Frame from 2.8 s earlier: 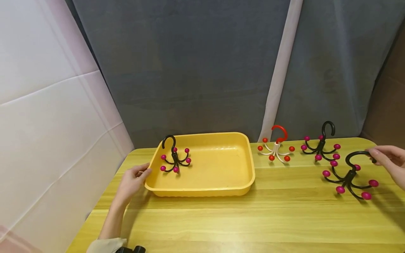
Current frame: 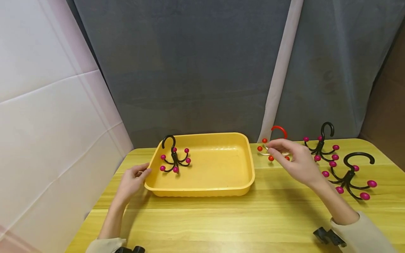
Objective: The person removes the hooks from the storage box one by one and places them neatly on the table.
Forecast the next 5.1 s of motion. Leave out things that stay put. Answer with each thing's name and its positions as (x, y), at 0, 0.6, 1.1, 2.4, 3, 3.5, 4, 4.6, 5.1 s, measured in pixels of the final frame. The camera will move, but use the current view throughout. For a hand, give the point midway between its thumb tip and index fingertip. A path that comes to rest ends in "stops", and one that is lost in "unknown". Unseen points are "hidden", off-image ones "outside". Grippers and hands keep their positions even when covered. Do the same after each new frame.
right hand: (258, 150) (237, 152) (218, 154) (176, 155) (162, 153) (156, 150) (155, 147) (160, 148) (165, 142)

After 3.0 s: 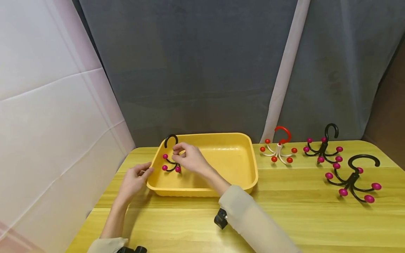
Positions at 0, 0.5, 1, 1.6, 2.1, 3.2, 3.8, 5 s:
black multi-arm hook with pink ball tips: (177, 157) (177, 157) (175, 159) (173, 161) (174, 155) (194, 147) (214, 146) (257, 151)
right hand: (164, 153) (158, 149) (157, 147) (162, 147) (168, 141) (194, 134) (217, 132) (263, 138)

